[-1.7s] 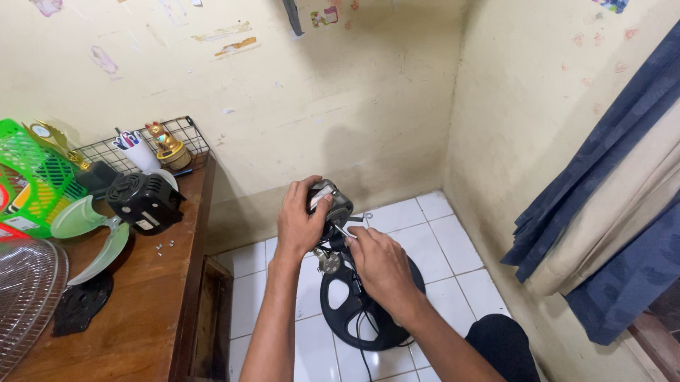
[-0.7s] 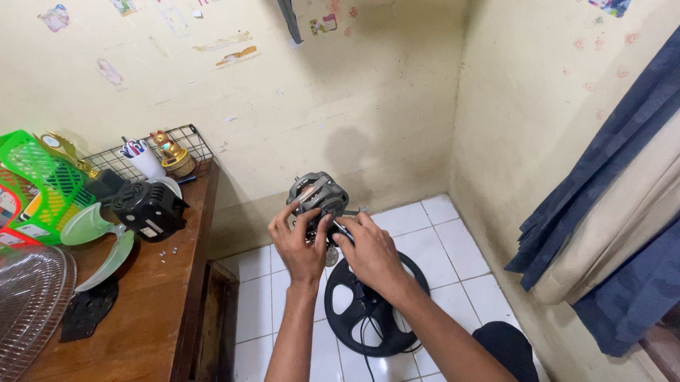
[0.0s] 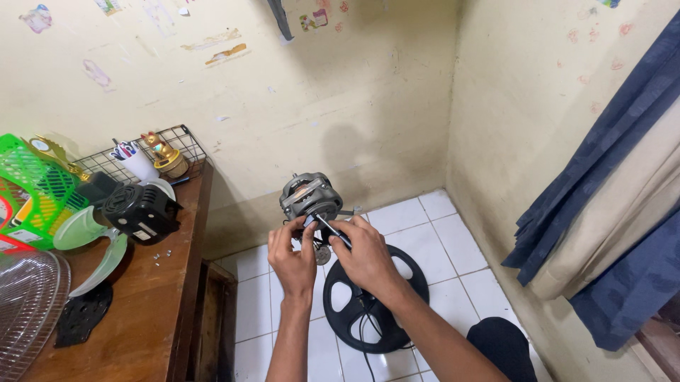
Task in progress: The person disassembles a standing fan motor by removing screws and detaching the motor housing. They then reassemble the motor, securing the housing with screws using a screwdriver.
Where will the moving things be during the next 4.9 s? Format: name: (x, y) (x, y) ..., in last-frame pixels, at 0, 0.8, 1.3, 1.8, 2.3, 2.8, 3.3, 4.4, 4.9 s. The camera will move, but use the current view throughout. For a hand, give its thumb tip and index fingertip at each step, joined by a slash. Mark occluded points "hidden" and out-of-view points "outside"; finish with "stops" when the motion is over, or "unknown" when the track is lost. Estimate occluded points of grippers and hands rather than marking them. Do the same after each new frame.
black-handled screwdriver: (339, 236) (335, 232) (337, 234) (340, 242) (342, 253) (342, 256) (341, 258) (354, 273) (354, 326)
left hand: (313, 223)/(304, 219) (316, 226)/(310, 220) (319, 229)/(314, 224) (323, 238)/(317, 231) (328, 247)/(324, 244) (325, 250)/(320, 251) (325, 250)/(318, 250) (335, 260)/(328, 253) (330, 304)/(337, 293)
right hand: (332, 237)/(332, 222) (330, 235)/(341, 235) (331, 240)/(342, 231) (337, 252)/(344, 242) (337, 257)/(336, 234) (337, 263)/(332, 234) (341, 264)/(333, 238) (358, 273)/(347, 246) (355, 318)/(341, 290)

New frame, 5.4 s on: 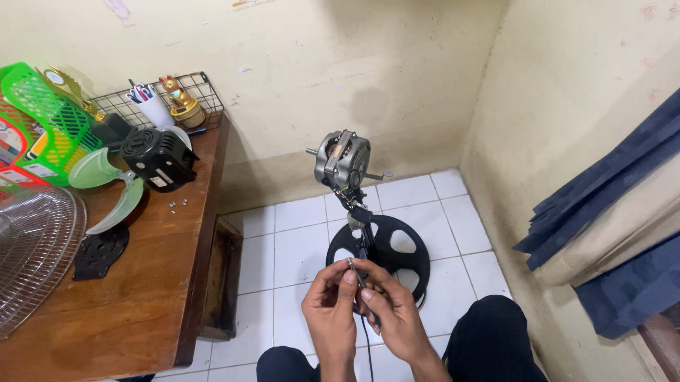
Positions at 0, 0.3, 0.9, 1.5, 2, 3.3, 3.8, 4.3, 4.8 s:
black-handled screwdriver: (365, 291) (366, 297) (398, 288) (392, 289) (387, 292) (239, 237) (197, 200) (186, 194) (188, 198)
small silver screw: (350, 263) (353, 272) (360, 288) (361, 293) (363, 293) (213, 253) (187, 209) (181, 204) (182, 205)
left hand: (352, 273)/(353, 264) (349, 273)/(353, 271) (352, 288)/(358, 292) (356, 297)/(361, 300) (361, 302)/(355, 291) (206, 256)/(197, 253) (176, 232)/(172, 230) stops
right hand: (366, 291)/(355, 262) (366, 298)/(355, 268) (369, 292)/(366, 279) (369, 294)/(366, 292) (371, 292)/(364, 294) (216, 250)/(219, 252) (184, 209)/(188, 209) (181, 203)/(185, 200) (181, 204)/(184, 200)

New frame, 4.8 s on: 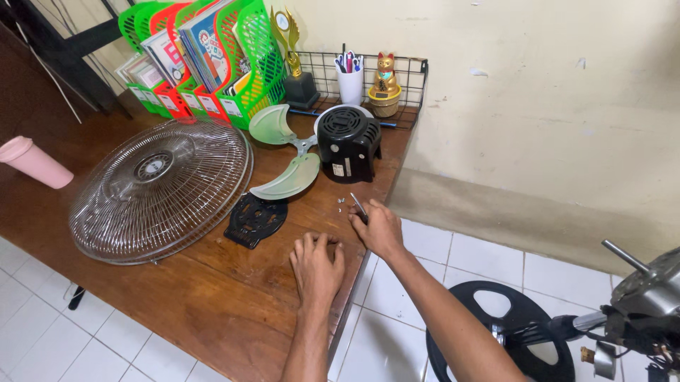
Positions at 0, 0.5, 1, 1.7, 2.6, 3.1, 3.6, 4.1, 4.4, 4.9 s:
gray metal fan motor: (653, 297) (653, 297) (653, 297) (653, 297) (653, 297) (656, 290) (634, 293) (632, 289) stops
black-handled screwdriver: (361, 212) (366, 215) (347, 215) (339, 237) (342, 250) stops
left hand: (339, 247)/(332, 240) (340, 246)/(332, 241) (334, 249)/(316, 233) (329, 249)/(328, 225) (454, 311)/(442, 282) outside (678, 377)/(602, 285) (653, 334)/(594, 299) (618, 343)/(597, 300) (586, 346)/(586, 284)
right hand: (352, 216)/(355, 211) (361, 220)/(360, 212) (348, 235)/(349, 212) (343, 249)/(342, 219) outside/(536, 337) outside outside outside outside outside

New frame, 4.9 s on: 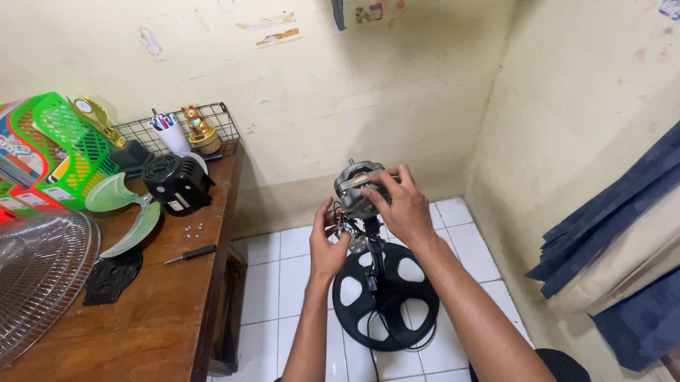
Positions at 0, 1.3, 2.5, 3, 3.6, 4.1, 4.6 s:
left hand: (345, 233)/(330, 197) (352, 227)/(328, 210) (373, 233)/(357, 224) (351, 226)/(347, 219) (346, 226)/(343, 217) (373, 218)/(350, 213) (374, 221)/(350, 216)

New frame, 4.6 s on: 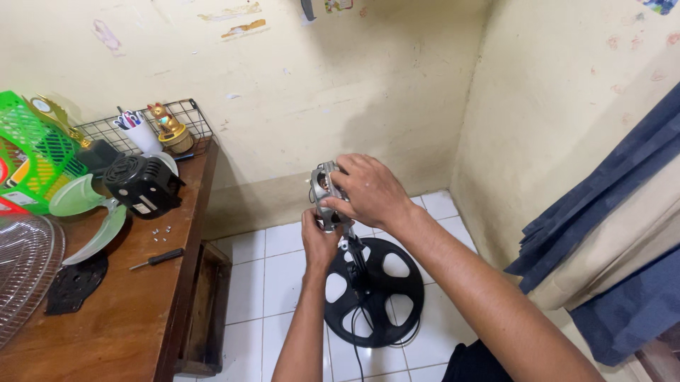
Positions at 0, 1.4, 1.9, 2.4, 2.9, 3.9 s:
gray metal fan motor: (330, 191) (335, 188) (334, 190) (334, 198) (339, 196) (343, 186)
left hand: (346, 221)/(322, 216) (281, 237)/(287, 231) (345, 227)/(350, 219) (356, 224)/(347, 197) (358, 213)/(346, 203) (338, 201)/(347, 194)
right hand: (322, 206)/(335, 181) (322, 203)/(333, 181) (329, 203)/(334, 187) (325, 214)/(332, 187) (342, 219)/(332, 190) (315, 213)/(340, 181)

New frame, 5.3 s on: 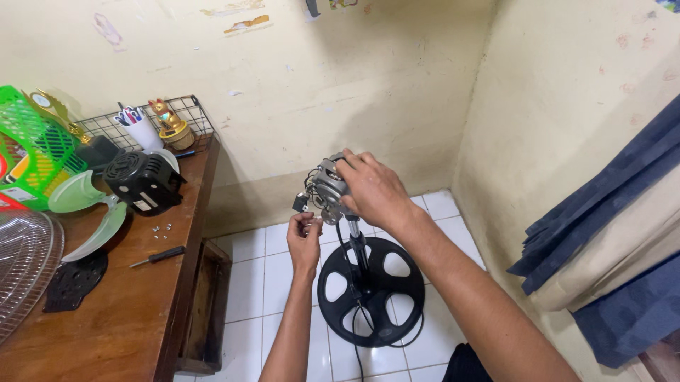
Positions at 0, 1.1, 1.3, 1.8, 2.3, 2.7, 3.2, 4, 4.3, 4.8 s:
gray metal fan motor: (333, 188) (337, 184) (334, 186) (336, 185) (339, 190) (341, 191) (339, 191) (344, 193) (346, 192) (347, 189)
left hand: (319, 220)/(314, 217) (363, 202)/(356, 200) (356, 201)/(346, 200) (363, 237)/(344, 218) (318, 188)/(317, 164) (317, 202)/(318, 179) (312, 218)/(322, 198) (327, 182)/(325, 164) stops
right hand: (344, 203)/(342, 170) (355, 201)/(337, 167) (355, 198)/(335, 169) (337, 199)/(339, 171) (352, 197)/(332, 175) (336, 196)/(338, 180) (338, 202)/(340, 170) (354, 205)/(333, 181) (368, 214)/(358, 170) (333, 267)/(332, 229)

